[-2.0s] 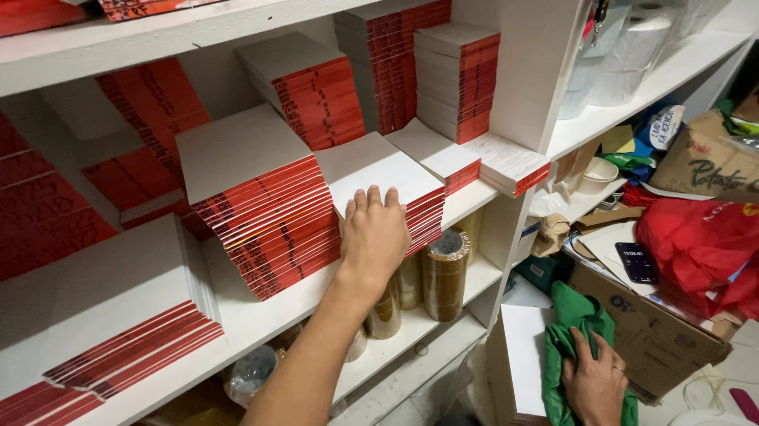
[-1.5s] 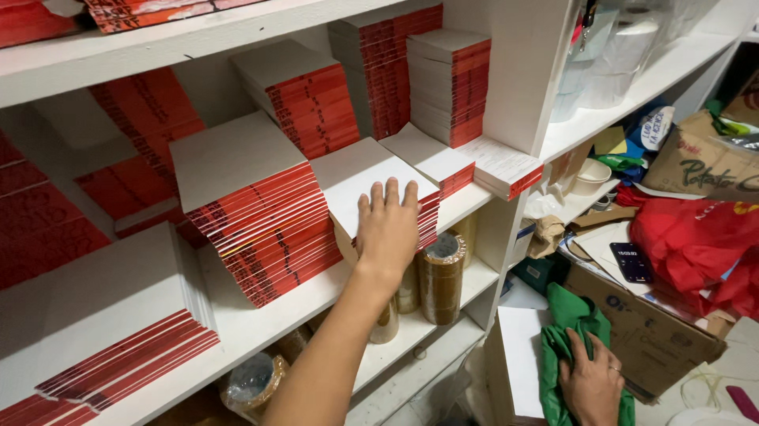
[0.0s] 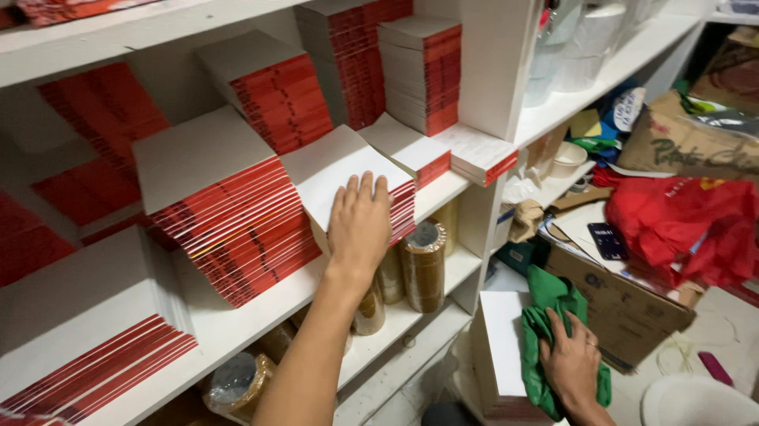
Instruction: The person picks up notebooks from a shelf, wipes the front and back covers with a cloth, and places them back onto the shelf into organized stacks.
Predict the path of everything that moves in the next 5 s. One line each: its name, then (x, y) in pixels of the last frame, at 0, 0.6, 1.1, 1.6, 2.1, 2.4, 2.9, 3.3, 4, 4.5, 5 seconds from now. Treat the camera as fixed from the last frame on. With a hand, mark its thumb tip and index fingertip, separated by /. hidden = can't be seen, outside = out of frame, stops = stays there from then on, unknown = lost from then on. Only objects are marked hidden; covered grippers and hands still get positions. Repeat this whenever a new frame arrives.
green cloth: (555, 322) (555, 321) (556, 320) (556, 333) (518, 317) (561, 309) (594, 367) (640, 369) (539, 344) (516, 334) (504, 331)
white notebook with red spine: (508, 341) (508, 341) (508, 341) (508, 341) (508, 341) (508, 341) (526, 326) (537, 313) (501, 350) (495, 353) (497, 359)
left hand: (389, 206)/(381, 183) (353, 154)/(326, 179) (343, 144)/(305, 142) (518, 335)/(496, 311) (514, 408)/(502, 380) (515, 404)/(504, 379) (530, 373)/(536, 358) (545, 343)/(546, 338) (489, 364)/(493, 358) (493, 373)/(492, 376) (496, 379)/(498, 379)
right hand: (543, 349)/(551, 315) (543, 350)/(551, 317) (543, 349)/(551, 316) (540, 357)/(551, 321) (502, 337)/(497, 310) (551, 320)/(549, 290) (591, 367)/(593, 336) (645, 371)/(658, 344) (553, 343)/(547, 313) (503, 334)/(506, 315) (485, 334)/(491, 314)

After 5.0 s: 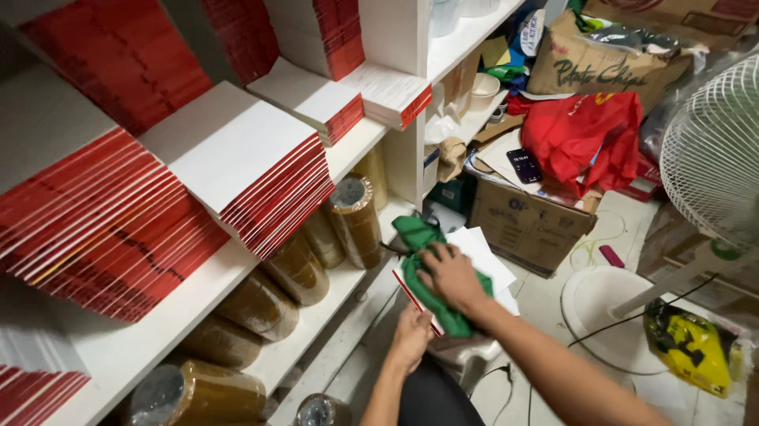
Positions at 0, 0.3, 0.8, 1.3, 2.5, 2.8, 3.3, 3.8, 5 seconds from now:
green cloth: (433, 270) (461, 251) (486, 245) stops
white notebook with red spine: (432, 296) (433, 289) (441, 286) (378, 138) (217, 124) (217, 122) (208, 130) (206, 130) (240, 125)
left hand: (432, 315)/(433, 315) (432, 314)/(436, 307) (428, 314)/(433, 305) (342, 184)/(351, 173) (255, 171)/(254, 169) (250, 171)/(247, 162) (326, 120)/(309, 114) (317, 117)/(301, 123) (214, 79)/(157, 91)
right hand: (416, 277)/(419, 256) (448, 255)/(448, 237) (470, 246)/(479, 227) (478, 266)/(475, 242) stops

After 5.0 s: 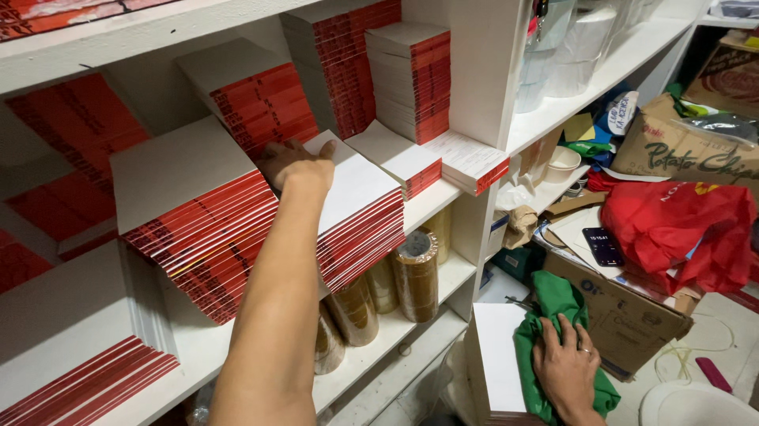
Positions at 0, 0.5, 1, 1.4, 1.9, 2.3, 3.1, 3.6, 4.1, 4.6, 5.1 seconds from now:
green cloth: (557, 331) (557, 334) (585, 347) (635, 400) (520, 379) (545, 326) (498, 353) (576, 345) (641, 397) (677, 354) (525, 349)
white notebook with red spine: (342, 180) (343, 185) (317, 187) stops
white notebook with red spine: (503, 355) (503, 355) (503, 355) (503, 355) (503, 355) (503, 355) (503, 355) (503, 355) (524, 340) (525, 366) (497, 369)
left hand: (333, 144)/(287, 147) (335, 148)/(295, 151) (522, 408)/(513, 390) (521, 420)/(519, 391) outside (519, 422)/(515, 401) (501, 425)/outside (525, 424)/(529, 396) (521, 384)/(533, 370) (480, 372)/(475, 368) (484, 383)/(483, 377)
right hand: (540, 350)/(545, 325) (537, 349)/(547, 327) (584, 355)/(589, 329) (636, 388)/(644, 364) (515, 396)/(502, 360) (542, 327)/(538, 289) (487, 379)/(483, 342) (581, 336)/(596, 315) (658, 379)/(671, 376) (700, 349)/(716, 349) (527, 357)/(532, 333)

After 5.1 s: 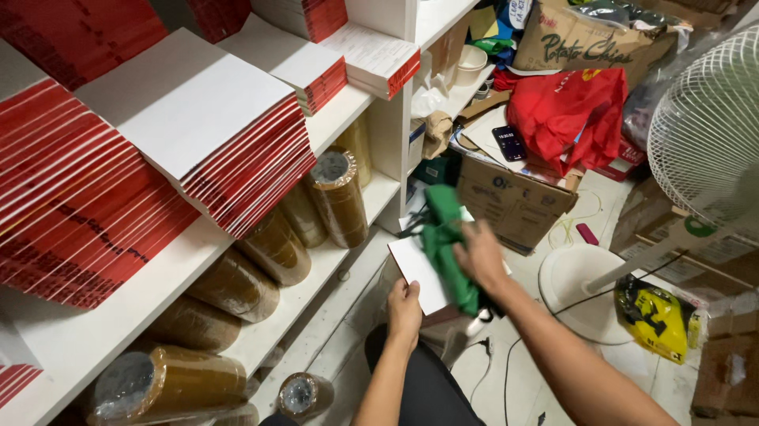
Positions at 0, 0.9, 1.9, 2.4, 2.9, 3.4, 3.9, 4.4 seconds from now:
green cloth: (451, 246) (433, 259) (475, 222) (481, 247) (479, 242) stops
white notebook with red spine: (427, 270) (431, 280) (434, 268) (402, 156) outside (191, 88) (180, 77) (201, 81)
left hand: (417, 286)/(415, 281) (420, 290)/(423, 284) (416, 290)/(418, 282) (375, 198)/(384, 186) outside (257, 137)/(237, 109) (229, 150)/(216, 122) (179, 35)/(175, 92)
right hand: (453, 252)/(455, 230) (420, 271)/(418, 246) (460, 234)/(472, 202) (477, 253)/(484, 222) (469, 256)/(476, 227) (466, 261)/(474, 231) stops

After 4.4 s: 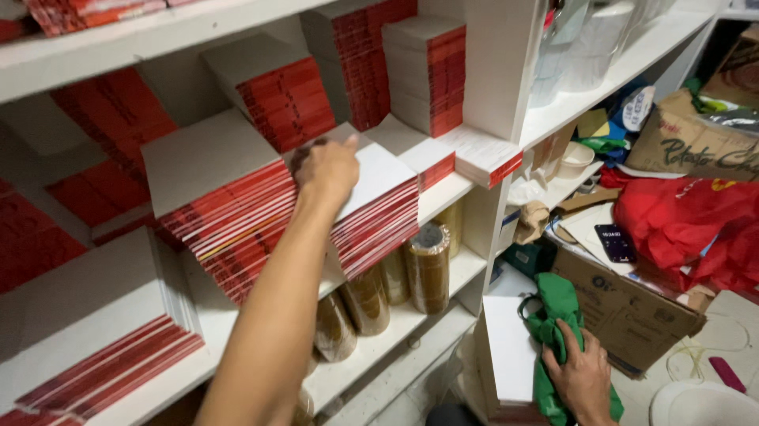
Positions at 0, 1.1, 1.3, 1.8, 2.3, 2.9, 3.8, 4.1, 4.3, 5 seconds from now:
green cloth: (563, 337) (564, 335) (563, 336) (563, 334) (559, 329) (571, 339) (538, 345) (530, 344) (553, 322) (603, 398)
left hand: (354, 141)/(338, 173) (347, 140)/(307, 141) (355, 144)/(312, 144) (364, 132)/(331, 131) (365, 134)/(335, 136) (536, 374)/(527, 353) (509, 409)/(514, 391) (514, 408)/(516, 402) (508, 406)/(515, 398) (530, 396)/(531, 376)
right hand: (546, 357)/(561, 325) (545, 356)/(561, 326) (546, 355)/(561, 325) (546, 356)/(560, 327) (543, 354)/(559, 326) (570, 350)/(581, 317) (519, 361)/(518, 325) (520, 353)/(507, 321) (537, 323)/(542, 297) (604, 385)/(616, 368)

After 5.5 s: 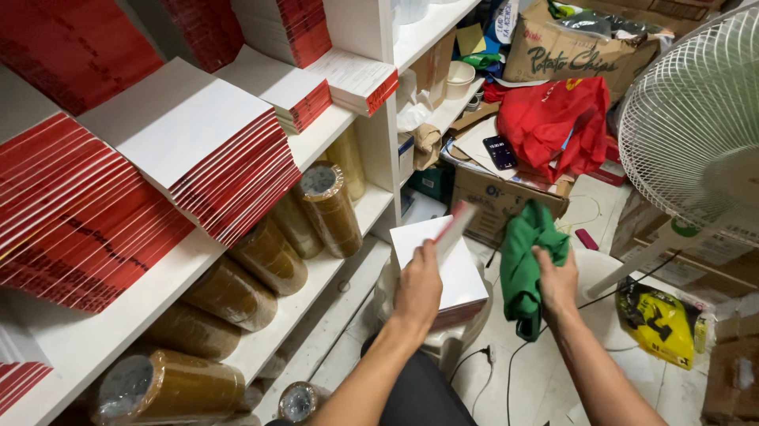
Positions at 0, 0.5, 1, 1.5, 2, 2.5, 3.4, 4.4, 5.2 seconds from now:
green cloth: (528, 266) (492, 249) (405, 288) (425, 255) (446, 232) (449, 240) (470, 257) (467, 238) (465, 255)
white notebook with red spine: (448, 234) (419, 270) (409, 295) (407, 279) (410, 276) (412, 276) (384, 160) (172, 104) (160, 99)
left hand: (429, 267)/(431, 253) (397, 297)/(401, 309) (401, 305)/(409, 298) (407, 301)/(408, 292) (405, 303)/(406, 292) (406, 304)/(408, 296) (362, 191)/(377, 176) (222, 163)/(209, 133) (279, 140)/(245, 105)
right hand: (535, 253)/(551, 247) (506, 237)/(520, 209) (391, 297)/(390, 268) (414, 269)/(415, 237) (429, 242)/(432, 214) (436, 251)/(434, 223) (466, 269)/(478, 239) stops

